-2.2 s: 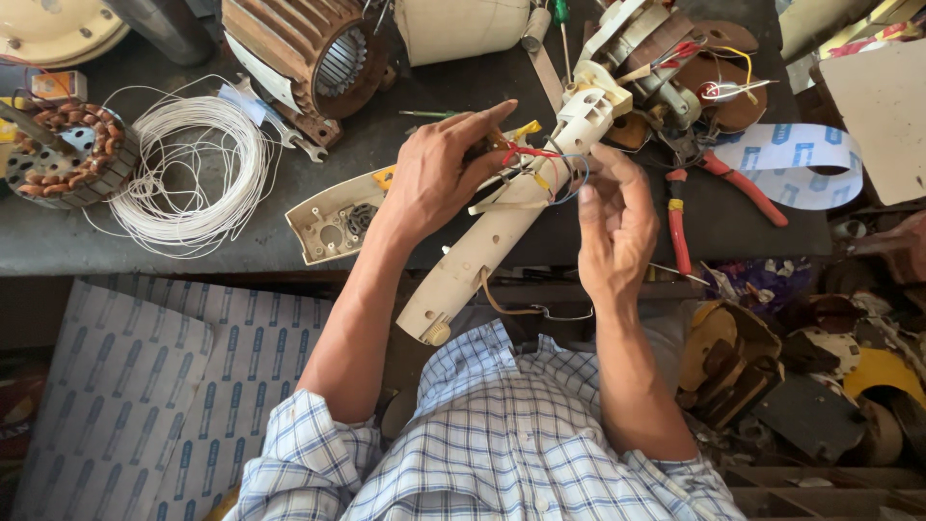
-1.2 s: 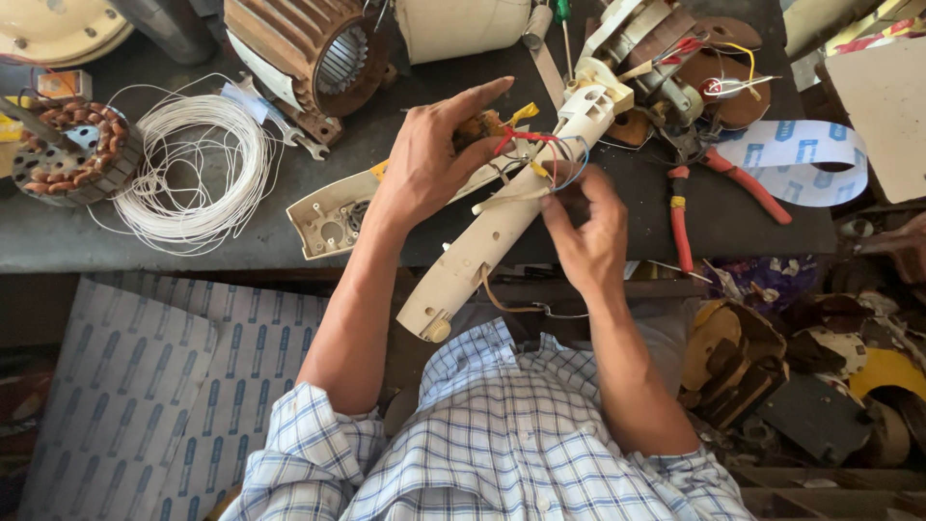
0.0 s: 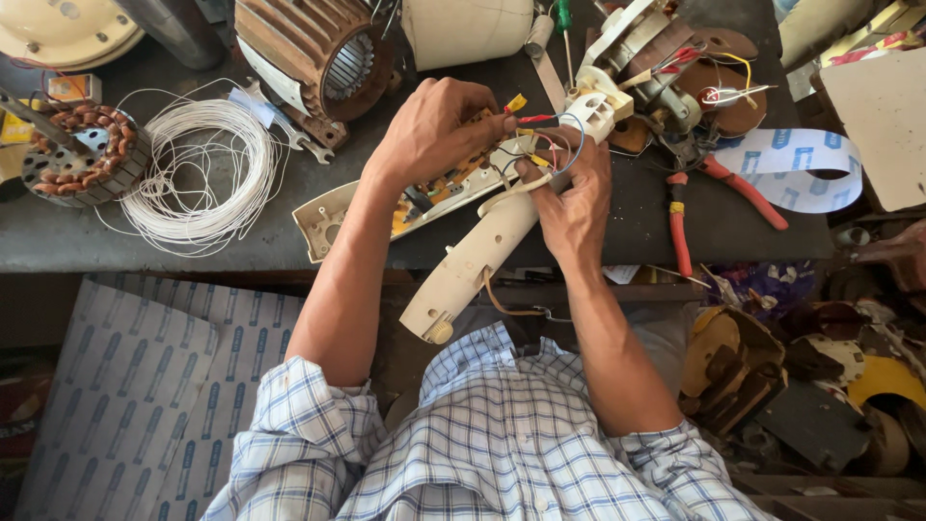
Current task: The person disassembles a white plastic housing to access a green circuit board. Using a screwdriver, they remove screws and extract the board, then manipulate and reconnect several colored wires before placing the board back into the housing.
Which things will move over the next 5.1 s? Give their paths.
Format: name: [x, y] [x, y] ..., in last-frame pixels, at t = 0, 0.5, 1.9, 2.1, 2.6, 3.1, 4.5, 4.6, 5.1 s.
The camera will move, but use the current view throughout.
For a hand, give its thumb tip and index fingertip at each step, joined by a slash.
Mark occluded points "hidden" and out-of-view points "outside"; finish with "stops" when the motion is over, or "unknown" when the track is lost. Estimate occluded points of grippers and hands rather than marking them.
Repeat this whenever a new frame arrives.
green and orange circuit board with wires: [446, 181] [443, 184] [472, 199] [475, 203] [461, 207] [459, 208] [455, 174] stops
white plastic fan column with motor: [509, 224] [510, 226] [511, 207] [513, 202] [516, 181] [514, 181] [503, 217] stops
left hand: [515, 121]/[493, 122] [512, 124]/[490, 131] [484, 222]/[484, 166] [477, 229]/[483, 198] [473, 237]/[487, 204] [479, 238]/[483, 210] [466, 152]/[474, 104] stops
right hand: [515, 167]/[531, 146] [525, 169]/[534, 147] [525, 189]/[535, 170] [528, 191]/[535, 188] [534, 184]/[536, 180] [534, 189]/[537, 184] [520, 180]/[529, 162] stops

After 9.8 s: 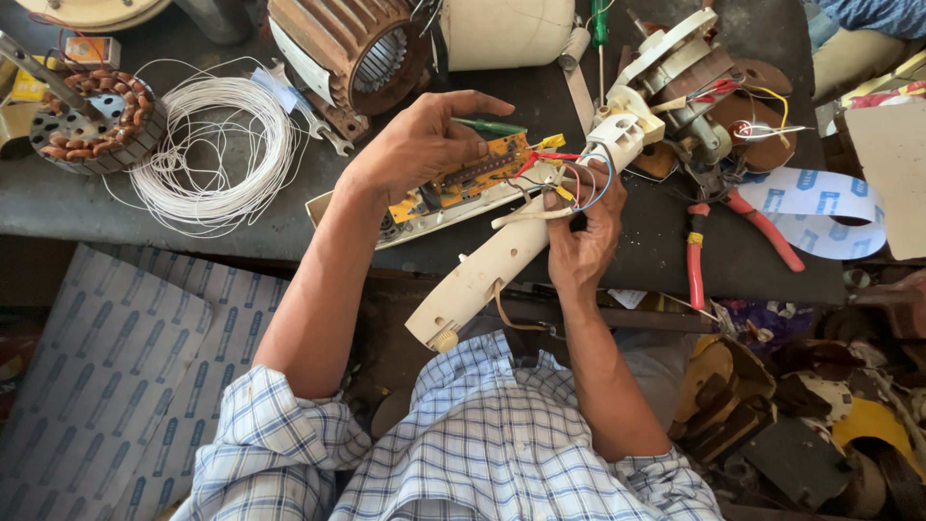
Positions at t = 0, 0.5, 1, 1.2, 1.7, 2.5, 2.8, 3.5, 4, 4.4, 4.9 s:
left hand: [486, 156]/[511, 113] [489, 154]/[509, 112] [488, 153]/[509, 113] [488, 154]/[510, 112] [492, 153]/[513, 113] [495, 133]/[512, 77] [520, 154]/[555, 75] [540, 145]/[585, 86] [539, 147]/[578, 99] [546, 148]/[575, 105] [532, 137]/[554, 89]

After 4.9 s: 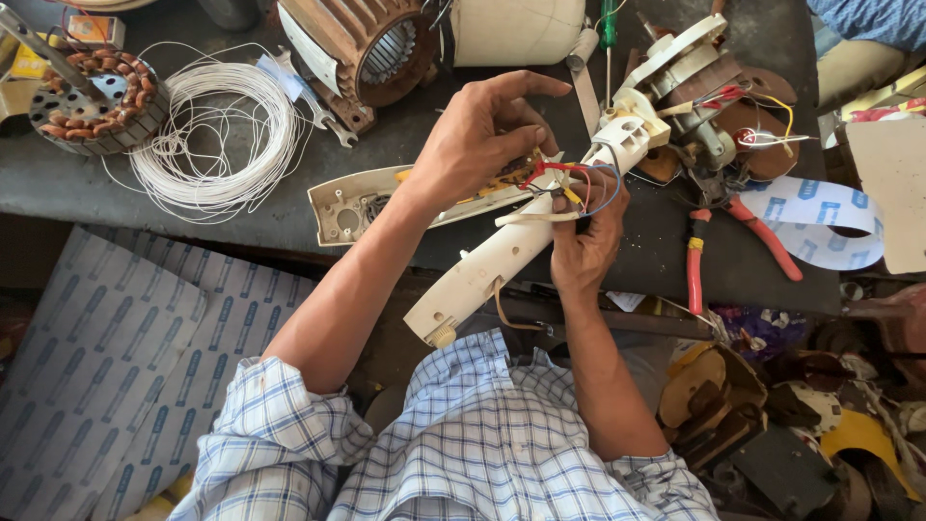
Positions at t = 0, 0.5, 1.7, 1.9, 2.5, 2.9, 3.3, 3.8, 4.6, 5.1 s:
left hand: [540, 134]/[564, 87] [541, 129]/[564, 76] [541, 147]/[560, 70] [546, 150]/[559, 63] [538, 154]/[570, 90] [536, 145]/[562, 74] [535, 149]/[566, 81] [536, 148]/[577, 88] [586, 199]/[635, 106] [572, 178]/[629, 118]
right hand: [553, 198]/[565, 185] [550, 200]/[564, 183] [553, 201]/[565, 187] [551, 201]/[567, 185] [552, 201]/[564, 189] [552, 202]/[563, 188] [552, 200]/[565, 190] [553, 199]/[566, 189] [554, 208]/[592, 177] [573, 203]/[572, 175]

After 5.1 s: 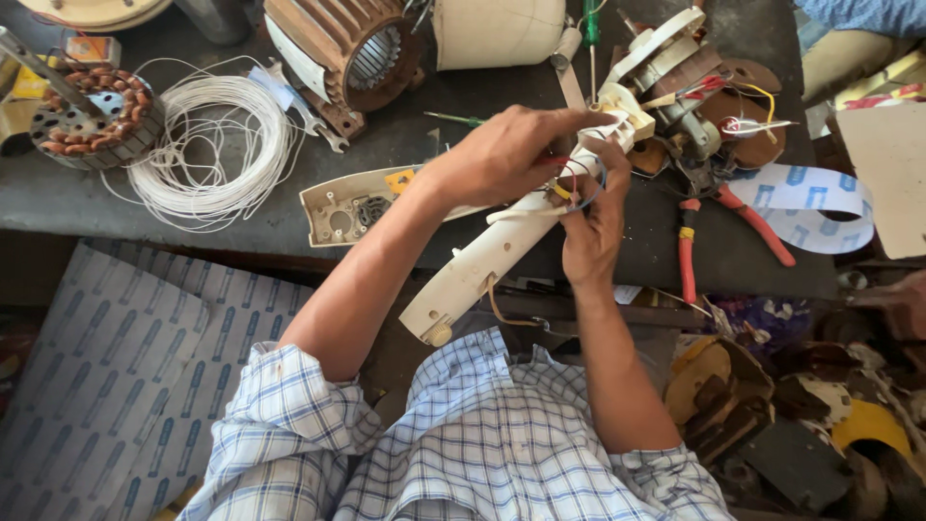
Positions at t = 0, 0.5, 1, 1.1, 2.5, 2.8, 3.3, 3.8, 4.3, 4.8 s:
left hand: [559, 169]/[611, 106] [564, 163]/[604, 101] [558, 159]/[602, 99] [557, 160]/[601, 100] [566, 148]/[596, 95] [567, 148]/[596, 97] [564, 144]/[595, 94] [562, 143]/[594, 98] [550, 164]/[585, 103] [491, 206]/[519, 95]
right hand: [562, 193]/[560, 167] [537, 194]/[566, 176] [544, 198]/[561, 169] [545, 197]/[563, 167] [544, 199]/[562, 175] [547, 203]/[560, 199] [546, 204]/[560, 210] [549, 201]/[563, 204] [545, 204]/[563, 199] [542, 201]/[563, 181]

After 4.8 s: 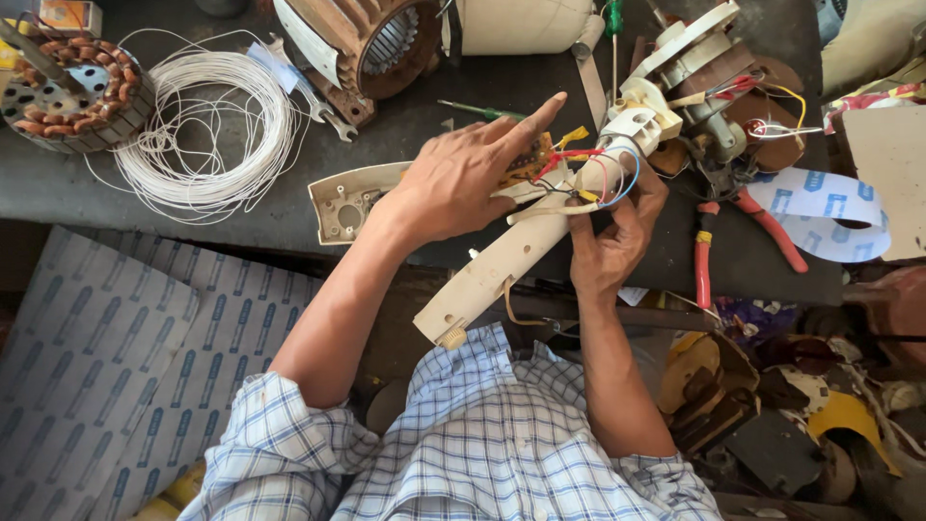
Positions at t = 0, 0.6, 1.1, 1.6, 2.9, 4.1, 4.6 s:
green and orange circuit board with wires: [489, 162] [489, 154] [488, 157] [488, 159] [500, 199] stops
left hand: [509, 205]/[551, 91] [506, 175]/[534, 75] [509, 175]/[530, 116] [516, 179]/[521, 130] [524, 220]/[549, 145] [519, 245]/[528, 144] [517, 242]/[529, 137]

